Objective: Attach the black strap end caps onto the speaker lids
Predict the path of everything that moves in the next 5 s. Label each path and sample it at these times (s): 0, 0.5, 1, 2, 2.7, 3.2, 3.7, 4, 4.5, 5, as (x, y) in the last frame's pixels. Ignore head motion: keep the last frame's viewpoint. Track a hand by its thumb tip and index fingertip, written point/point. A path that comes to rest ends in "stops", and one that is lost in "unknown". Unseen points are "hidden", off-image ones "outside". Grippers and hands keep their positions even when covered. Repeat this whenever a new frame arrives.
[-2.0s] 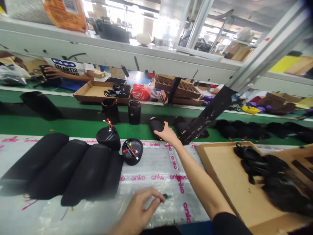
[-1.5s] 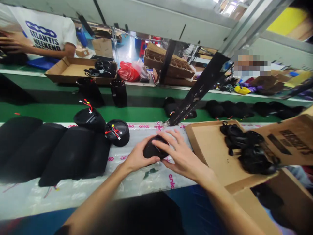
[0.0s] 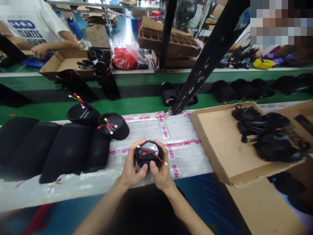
black cylindrical speaker with wires: (149, 156) (148, 155) (147, 154) (150, 156) (151, 156) (151, 154) (151, 155) (149, 155) (142, 158) (148, 162)
black end cap with strap: hidden hidden hidden (168, 153) (179, 141) (180, 146) (173, 148) (171, 152) (155, 159) (150, 161)
left hand: (148, 164)/(144, 142) (151, 143)/(143, 149) (153, 134)/(149, 135) (163, 162)/(162, 154) (158, 151)/(159, 152) (158, 150)/(161, 152) (160, 150)/(161, 152) (157, 150)/(160, 151) (141, 162)/(145, 144) (142, 152)/(148, 147)
right hand: (150, 162)/(155, 143) (150, 161)/(154, 141) (200, 143)/(199, 129) (165, 157)/(162, 142) (186, 145)/(173, 128) (185, 160)/(174, 130) (179, 161)/(167, 133) (175, 169)/(166, 137) (142, 182)/(160, 136) (159, 158)/(160, 146)

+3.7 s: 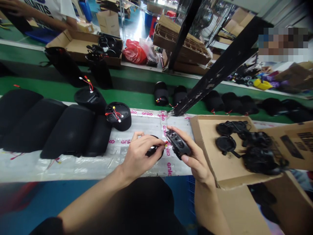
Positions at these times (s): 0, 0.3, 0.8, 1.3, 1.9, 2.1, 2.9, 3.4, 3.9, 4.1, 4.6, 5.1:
black cylindrical speaker with wires: (154, 148) (152, 148) (147, 149) (150, 153) (152, 150) (152, 150) (153, 150) (153, 149) (153, 150) (152, 149) stops
black end cap with strap: (178, 144) (173, 147) (159, 151) (152, 152) (153, 148) (153, 149) (155, 150) (154, 148) (154, 149) (153, 148) (153, 149) (151, 148)
left hand: (163, 144)/(165, 146) (161, 144)/(164, 145) (146, 151)/(151, 136) (146, 144)/(151, 140) (140, 140)/(149, 137) (141, 141)/(151, 136) (145, 139)/(154, 136) (146, 138)/(155, 136) (145, 138)/(155, 136) (144, 138)/(154, 135) (142, 138)/(152, 134) (138, 146)/(146, 136)
right hand: (182, 156)/(174, 129) (177, 162)/(172, 132) (143, 170)/(165, 131) (160, 152)/(162, 141) (162, 145)/(165, 142) (163, 148)/(164, 142) (162, 147)/(164, 138) (160, 145)/(164, 139) (156, 163)/(162, 140) (155, 162)/(158, 136) (160, 153)/(161, 140) (161, 154)/(161, 141)

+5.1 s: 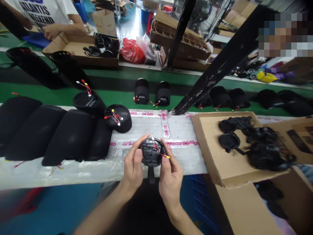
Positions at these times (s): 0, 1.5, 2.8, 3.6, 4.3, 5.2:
black cylindrical speaker with wires: (152, 153) hidden (101, 74) stops
black end cap with strap: (152, 151) hidden (95, 61) stops
black cylindrical speaker with wires: (142, 91) (142, 91) (156, 147) (156, 153) (150, 149) (152, 150)
left hand: (139, 149)/(147, 138) (137, 153)/(142, 157) (159, 163)/(154, 131) (156, 143)/(155, 140) (159, 137)/(155, 140) (167, 152)/(168, 141)

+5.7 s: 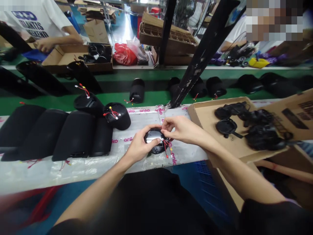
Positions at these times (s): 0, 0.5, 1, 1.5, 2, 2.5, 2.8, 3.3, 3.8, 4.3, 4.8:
black cylindrical speaker with wires: (156, 140) (155, 142) (155, 142) (155, 143) (155, 142) (155, 142) (155, 142) (152, 137) (149, 137) stops
left hand: (161, 139)/(161, 127) (149, 132)/(148, 134) (148, 132)/(143, 138) (148, 138)/(144, 139) (147, 138)/(147, 139) (148, 135)/(143, 141) (157, 156)/(150, 132) (156, 150)/(146, 123) (155, 148)/(145, 126) (156, 152)/(147, 127) (147, 151)/(147, 151)
right hand: (163, 132)/(162, 133) (163, 132)/(163, 132) (160, 130)/(160, 132) (160, 130)/(160, 132) (159, 130)/(160, 133) (161, 137)/(157, 132) (168, 139)/(161, 131) (160, 144)/(160, 129) (156, 145)/(158, 128) (162, 152)/(155, 150) (159, 150)/(149, 149)

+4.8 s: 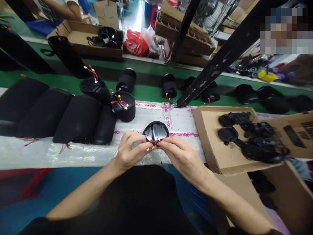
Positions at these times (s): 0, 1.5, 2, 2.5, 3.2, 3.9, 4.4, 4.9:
black end cap with strap: (227, 134) (227, 134) (227, 134) (227, 134) (231, 131) (176, 141) (183, 141) (179, 140)
left hand: (151, 146)/(153, 146) (152, 153)/(152, 115) (151, 148)/(149, 122) (150, 144)/(148, 121) (162, 142)/(166, 145) (167, 134)/(167, 132) (169, 133)/(169, 135) (167, 135)/(170, 136)
right hand: (164, 147)/(155, 144) (154, 150)/(161, 122) (151, 142)/(159, 127) (152, 144)/(160, 124) (224, 132)/(235, 137) (178, 145)/(173, 131) (182, 157)/(189, 127) (182, 160)/(179, 124)

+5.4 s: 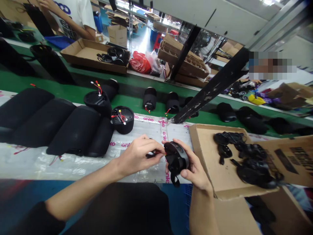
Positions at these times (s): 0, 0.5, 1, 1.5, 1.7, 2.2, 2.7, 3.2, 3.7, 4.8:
black cylindrical speaker with wires: (152, 151) (152, 150) (145, 151) (145, 152) (143, 154) (141, 154) (141, 155) (147, 155) (149, 153) (151, 152)
black end cap with strap: (176, 157) (174, 156) (158, 154) (156, 155) (153, 155) (151, 156) (150, 155) (145, 152) (149, 149) (159, 147)
left hand: (162, 152)/(164, 154) (164, 154)/(163, 153) (147, 146)/(151, 142) (140, 140)/(146, 142) (147, 143)/(143, 142) (142, 141)/(148, 141) (146, 143)/(146, 146) (143, 146)/(151, 140) (141, 144)/(149, 136) (141, 144)/(143, 143)
right hand: (178, 174)/(171, 140) (179, 174)/(172, 139) (151, 170)/(162, 138) (148, 173)/(160, 141) (147, 170)/(159, 142) (148, 167)/(162, 144) (147, 164)/(162, 145) (144, 166)/(157, 143) (162, 159)/(159, 139) (158, 153)/(161, 141)

